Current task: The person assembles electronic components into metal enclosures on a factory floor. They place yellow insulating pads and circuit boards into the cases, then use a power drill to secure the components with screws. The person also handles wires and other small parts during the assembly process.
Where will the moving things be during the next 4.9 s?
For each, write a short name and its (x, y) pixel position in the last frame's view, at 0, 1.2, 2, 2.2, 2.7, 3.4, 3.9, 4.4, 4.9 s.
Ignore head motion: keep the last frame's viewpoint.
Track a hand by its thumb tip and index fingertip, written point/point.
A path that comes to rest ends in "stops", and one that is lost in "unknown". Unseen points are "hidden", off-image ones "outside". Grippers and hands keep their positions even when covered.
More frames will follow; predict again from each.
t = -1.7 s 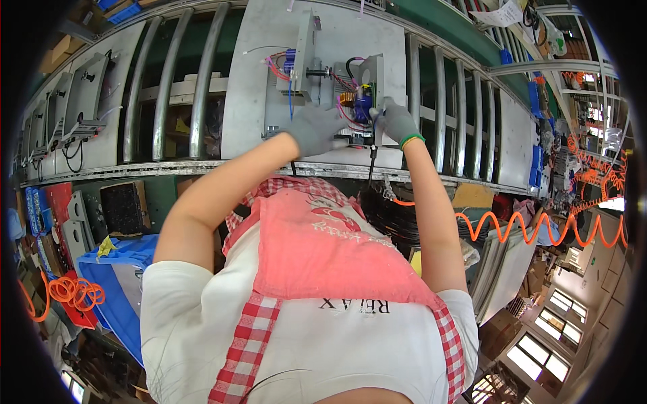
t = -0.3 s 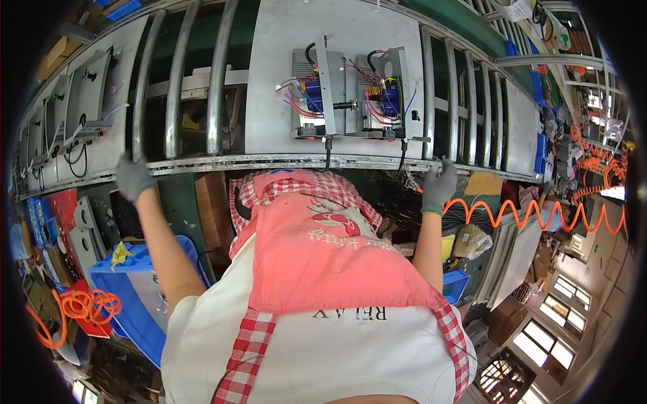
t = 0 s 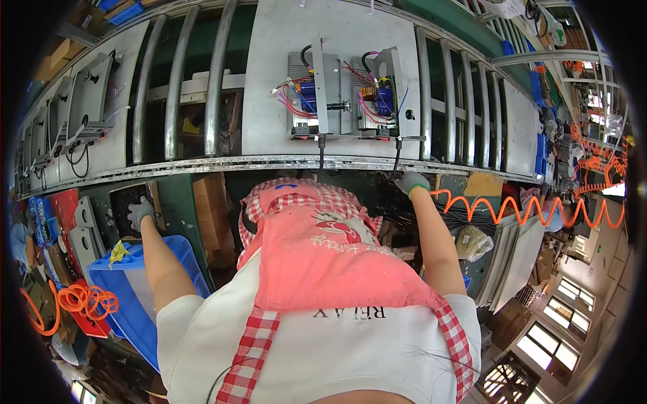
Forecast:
silver pneumatic screwdriver: hidden (443, 193) (364, 197) (356, 194) (350, 203) (345, 199) (329, 180) (325, 177) (322, 178)
left hand: (141, 198)/(129, 206) (136, 150)/(140, 144) (341, 126)/(341, 141) (340, 134)/(337, 148) (337, 145)/(341, 153) (329, 129)/(314, 135) (323, 72)/(311, 76) (330, 74)/(315, 76) (333, 88)/(313, 88)
right hand: (398, 179)/(409, 178) (442, 222)/(425, 192) (360, 225)/(362, 202) (353, 225)/(355, 202) (344, 235)/(348, 211) (337, 222)/(346, 208) (322, 193)/(330, 187) (316, 190)/(322, 187) (314, 188)/(317, 187)

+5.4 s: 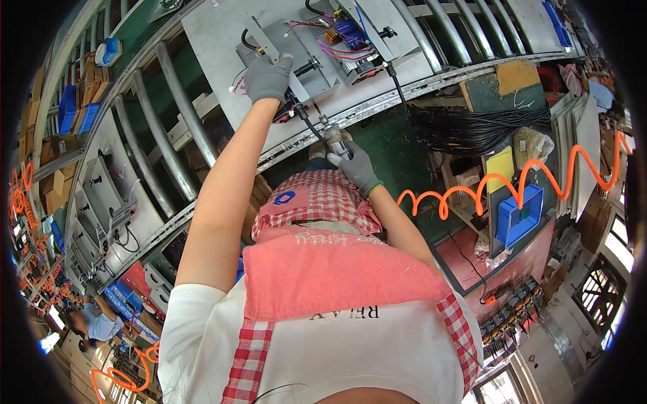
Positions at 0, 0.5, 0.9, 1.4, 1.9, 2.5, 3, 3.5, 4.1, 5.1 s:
silver pneumatic screwdriver: (336, 142) (345, 143) (361, 169) (352, 174) (355, 178) (345, 147) (344, 144) (342, 140) (366, 173) (424, 126)
left hand: (289, 54)/(271, 66) (270, 54)/(270, 62) (274, 104)/(287, 102) (290, 103)/(303, 111) (294, 111)/(308, 115) (310, 98)/(311, 88) (308, 97)/(312, 89) (302, 89)/(304, 81) (291, 95)/(308, 98) (342, 37)/(341, 54)
right hand: (331, 156)/(338, 148) (342, 159)/(347, 150) (362, 202)/(366, 173) (352, 211)/(360, 176) (363, 206)/(356, 193) (342, 168)/(351, 157) (339, 165)/(347, 154) (340, 162)/(341, 155) (362, 208)/(370, 173) (418, 150)/(423, 134)

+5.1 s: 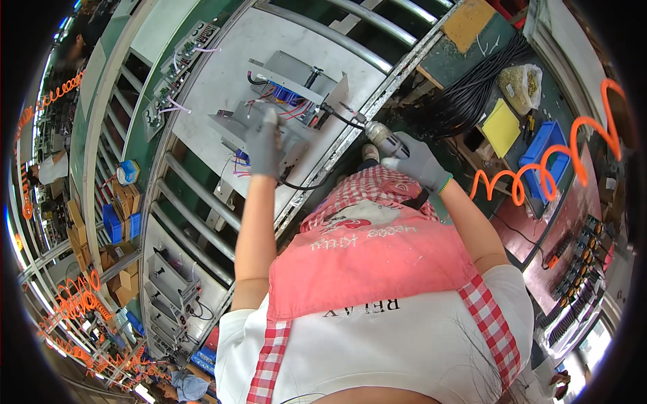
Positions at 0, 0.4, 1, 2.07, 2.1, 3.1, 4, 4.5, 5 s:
gray metal enclosure with wired electronics: (297, 89) (296, 92) (297, 89) (296, 88) (296, 88) (296, 88) (296, 88) (298, 81) (299, 75)
silver pneumatic screwdriver: (384, 139) (373, 129) (367, 130) (363, 156) (363, 156) (365, 156) (370, 135) (367, 129) (368, 127)
left hand: (273, 111)/(284, 121) (266, 72)/(272, 88) (269, 71)/(274, 82) (287, 116)/(298, 111) (287, 116)/(299, 110) (297, 119)/(304, 116) (317, 119)/(309, 107) (313, 112)/(322, 95) (317, 115)/(322, 95)
right hand: (386, 164)/(389, 145) (375, 145)/(380, 136) (369, 145)/(374, 134) (372, 182)/(369, 155) (371, 183)/(369, 156) (373, 183)/(371, 159) (375, 158)/(378, 149) (371, 147)/(374, 141) (373, 145)/(373, 129)

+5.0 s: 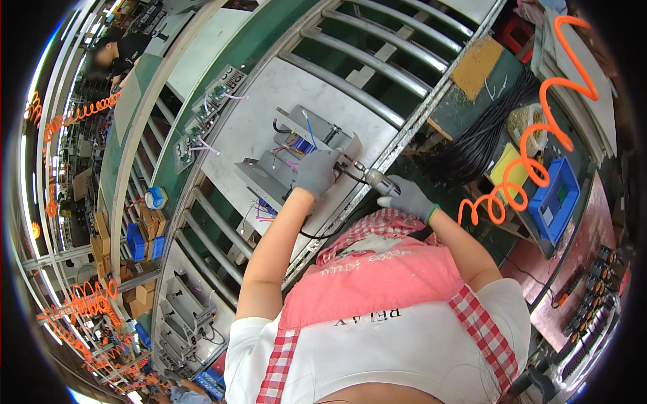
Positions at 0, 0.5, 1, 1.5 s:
gray metal enclosure with wired electronics: (271, 186) (271, 186) (281, 188) (284, 199)
gray metal enclosure with wired electronics: (315, 139) (291, 139) stops
silver pneumatic screwdriver: (379, 182) (352, 181) (357, 128) (409, 158)
left hand: (334, 170)/(339, 151) (250, 214)/(247, 220) (274, 197)/(283, 207) (301, 208)/(306, 217)
right hand: (383, 200)/(384, 184) (358, 192)/(354, 177) (367, 135)/(365, 137) (408, 162)/(407, 163)

